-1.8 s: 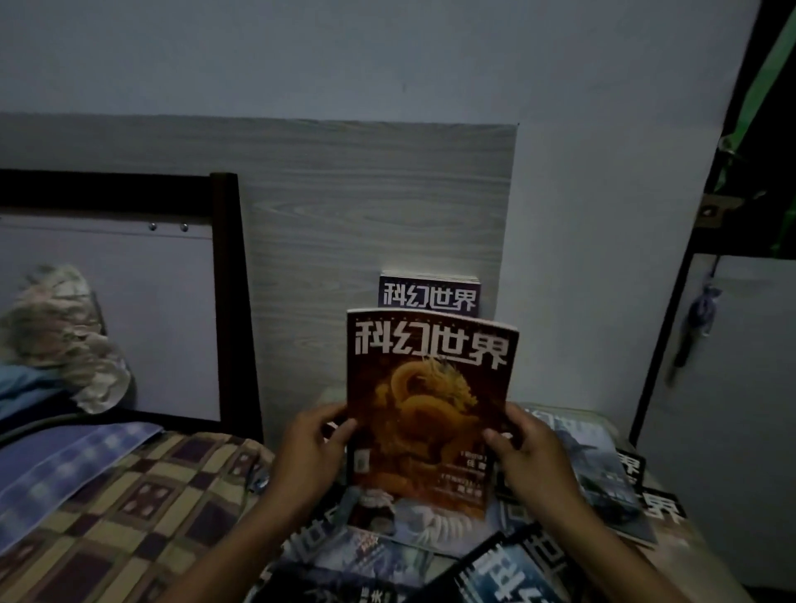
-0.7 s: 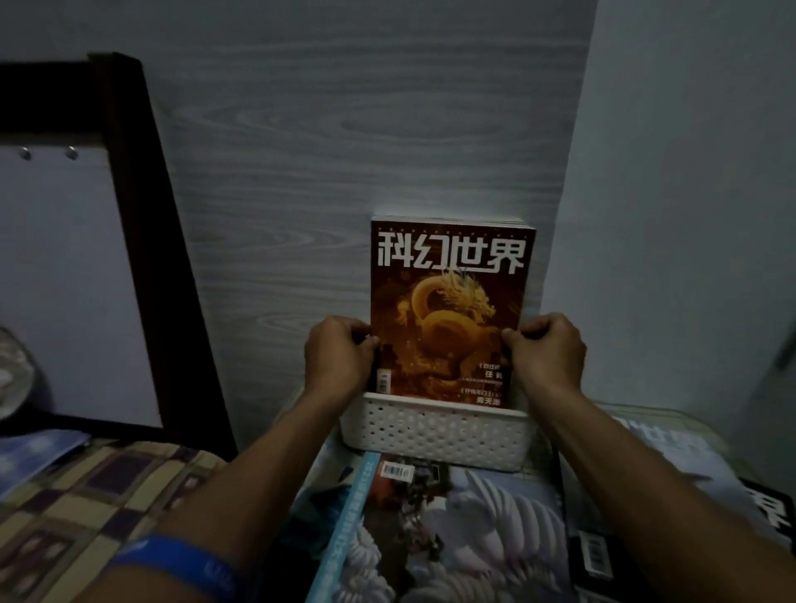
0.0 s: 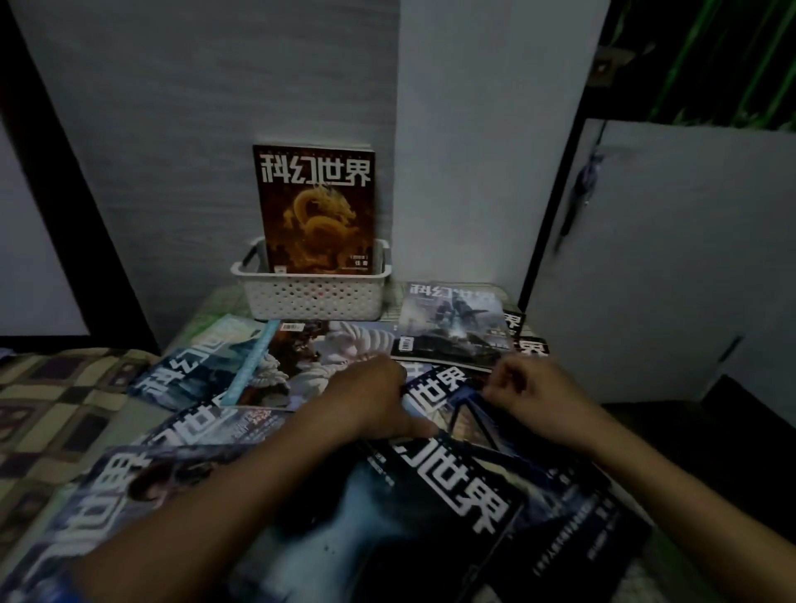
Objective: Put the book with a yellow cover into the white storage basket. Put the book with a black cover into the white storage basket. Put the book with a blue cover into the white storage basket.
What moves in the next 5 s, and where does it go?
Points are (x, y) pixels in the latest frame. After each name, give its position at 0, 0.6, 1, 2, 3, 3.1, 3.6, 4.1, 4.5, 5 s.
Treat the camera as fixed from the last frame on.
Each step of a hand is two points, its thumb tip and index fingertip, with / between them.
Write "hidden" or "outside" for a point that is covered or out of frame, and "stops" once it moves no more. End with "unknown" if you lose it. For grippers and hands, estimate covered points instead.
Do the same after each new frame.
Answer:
black magazine with blue light beam cover: (373, 535) (348, 596) (286, 258) (298, 178) (304, 216) (304, 216) (302, 210) stops
dark blue magazine with gold telescope cover: (529, 485) (529, 485) (529, 485) (529, 485) (529, 485) (529, 485) (529, 485) (546, 539) (563, 391) (441, 319)
left hand: (440, 430)/(398, 408) (371, 452)/(359, 413) (233, 201)/(240, 184) (255, 212)/(261, 203) (270, 256)/(275, 227) (272, 255)/(276, 229) (307, 288)/(297, 262) (429, 444)/(399, 413) (454, 261)/(435, 229) (353, 327)/(370, 305)
right hand: (479, 393)/(491, 393) (439, 533)/(446, 428) (420, 284)/(422, 264) (364, 201)/(369, 206) (352, 245)/(368, 224) (352, 245)/(368, 224) (418, 291)/(421, 277) (508, 458)/(544, 435) (543, 335)/(530, 314) (487, 347)/(480, 336)

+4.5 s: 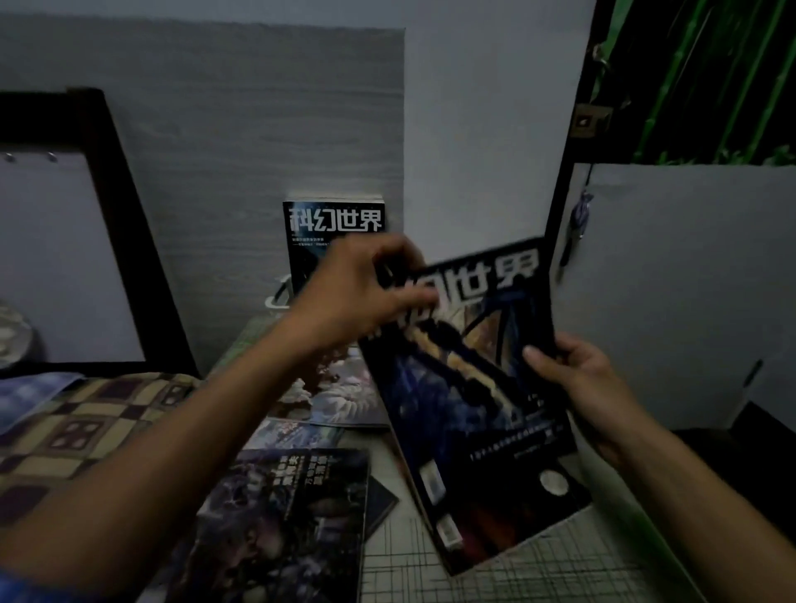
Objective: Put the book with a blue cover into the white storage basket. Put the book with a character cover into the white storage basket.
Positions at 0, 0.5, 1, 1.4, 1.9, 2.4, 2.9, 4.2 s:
dark blue magazine with gold telescope cover: (470, 373) (422, 341) (331, 184) (330, 245) (333, 258) (332, 261) (326, 255) (298, 272)
dark magazine with character cover: (255, 535) (255, 535) hidden hidden hidden hidden hidden (236, 563)
left hand: (436, 295)/(422, 272) (365, 349)/(378, 331) (275, 199)/(278, 181) (292, 261)/(290, 249) (313, 283)/(304, 266) (304, 293)/(302, 269) (305, 288)/(287, 271) (284, 435)/(281, 413)
right hand: (518, 353)/(508, 337) (476, 365)/(469, 356) (395, 207)/(400, 203) (380, 262)/(384, 263) (364, 278)/(381, 262) (368, 291)/(382, 257) (381, 281)/(402, 264) (330, 479)/(357, 465)

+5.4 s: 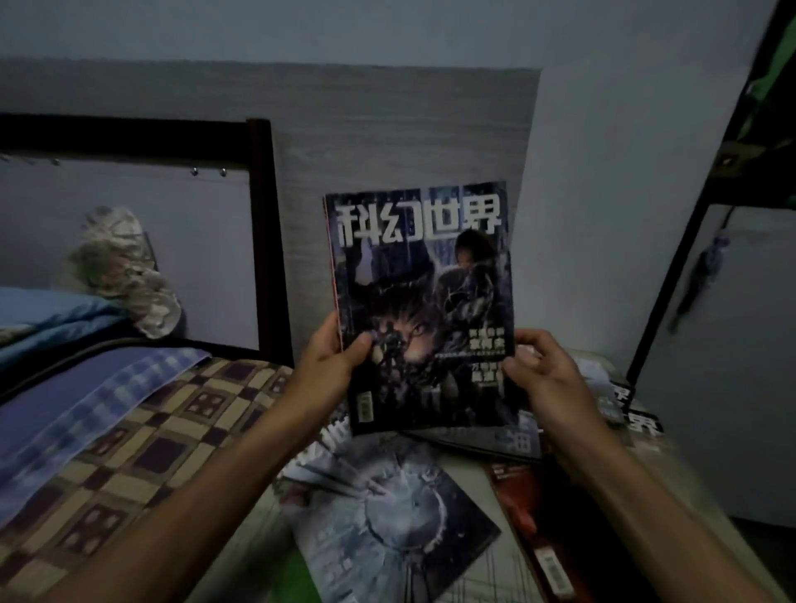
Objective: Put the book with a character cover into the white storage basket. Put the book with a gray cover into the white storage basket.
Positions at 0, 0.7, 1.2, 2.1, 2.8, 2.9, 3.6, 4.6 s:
dark magazine with character cover: (423, 308) (444, 235) (441, 281) (440, 286) (441, 281) (441, 281) (441, 281) hidden
gray magazine with circular structure cover: (388, 516) (388, 516) hidden hidden (386, 513) (386, 507) (375, 423) (433, 293)
left hand: (369, 335)/(375, 314) (393, 256)/(391, 250) (396, 298)/(400, 293) (392, 301)/(382, 280) (364, 469)/(357, 419) (350, 480)/(347, 405) (335, 329)/(315, 315) (364, 332)/(373, 313)
right hand: (502, 364)/(499, 348) (487, 252)/(493, 256) (472, 298)/(487, 289) (459, 312)/(487, 291) (446, 416)/(454, 424) (428, 468)/(460, 463) (427, 414)/(424, 391) (488, 317)/(485, 301)

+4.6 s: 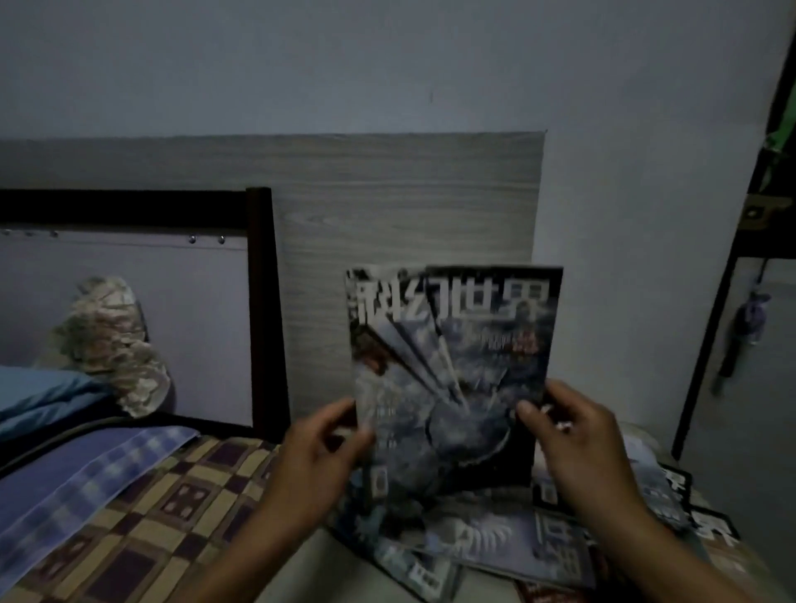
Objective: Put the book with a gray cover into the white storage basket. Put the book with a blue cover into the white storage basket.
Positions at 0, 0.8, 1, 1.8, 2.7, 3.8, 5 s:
gray magazine with circular structure cover: (450, 383) (456, 340) (458, 342) (450, 350) (461, 364) (461, 364) hidden
pale blue magazine with white spiral shells cover: (491, 535) (491, 535) (491, 535) (491, 535) (518, 596) outside (453, 346)
left hand: (368, 426)/(378, 404) (402, 364)/(408, 354) (404, 366)/(406, 358) (422, 378)/(397, 344) outside (351, 568)/(341, 564) (408, 364)/(410, 362)
right hand: (516, 404)/(511, 385) (504, 349)/(505, 354) (503, 357)/(507, 365) (484, 367)/(508, 346) outside (545, 571)/(526, 554) (497, 358)/(508, 355)

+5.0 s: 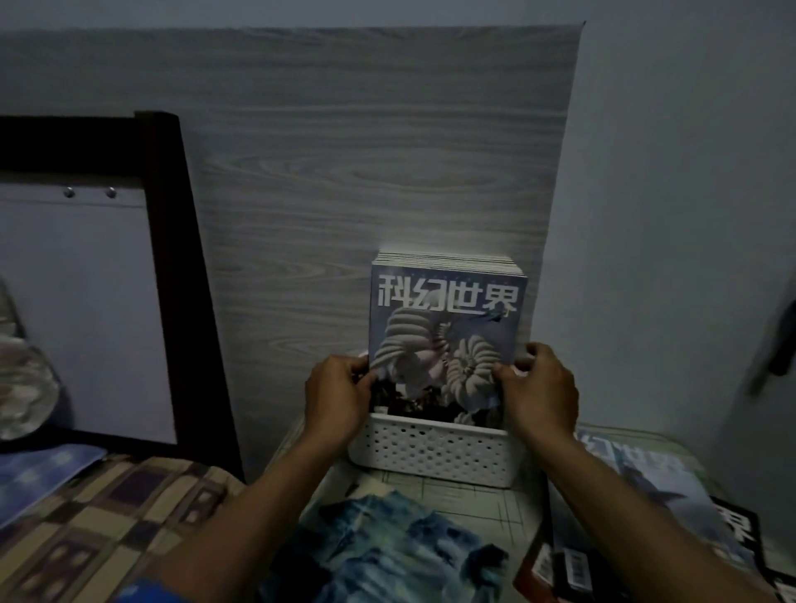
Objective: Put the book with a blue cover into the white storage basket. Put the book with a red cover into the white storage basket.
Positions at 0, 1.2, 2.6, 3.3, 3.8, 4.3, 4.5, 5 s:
pale blue magazine with white spiral shells cover: (442, 354) (444, 386) hidden hidden hidden hidden hidden hidden
blue magazine with mountain landscape cover: (386, 557) outside (454, 347) (445, 358) (470, 391) stops
left hand: (377, 369)/(381, 365) outside (377, 362)/(377, 365) (392, 392)/(385, 363) outside outside outside/(480, 525) (315, 602)/(317, 593)
right hand: (500, 360)/(514, 355) outside (511, 357)/(516, 367) (488, 383)/(501, 346) outside outside outside (554, 559)/(540, 530)

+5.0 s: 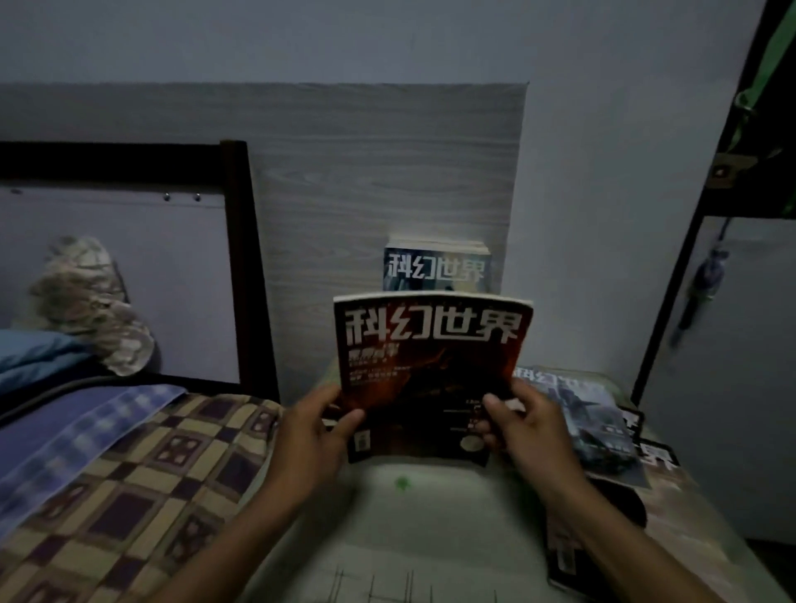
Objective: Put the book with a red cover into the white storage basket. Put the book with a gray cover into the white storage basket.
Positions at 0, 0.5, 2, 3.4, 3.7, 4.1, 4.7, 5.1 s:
red magazine with dark figure cover: (425, 379) (438, 282) (445, 309) (445, 309) (445, 309) hidden hidden hidden
gray magazine with rocket cover: (582, 423) (582, 423) (562, 432) (440, 279) (434, 314) (435, 311) stops
left hand: (364, 411)/(368, 395) (389, 296)/(388, 292) (524, 435)/(527, 436) (390, 293)/(394, 282) (394, 329)/(384, 328) (399, 340)/(402, 303) (406, 347)/(400, 316) (431, 406)/(425, 376)
right hand: (487, 396)/(480, 382) (481, 292)/(485, 291) (616, 499)/(613, 497) (489, 292)/(489, 296) (473, 326)/(486, 321) (446, 344)/(465, 320) (447, 354)/(473, 330) (537, 393)/(542, 379)

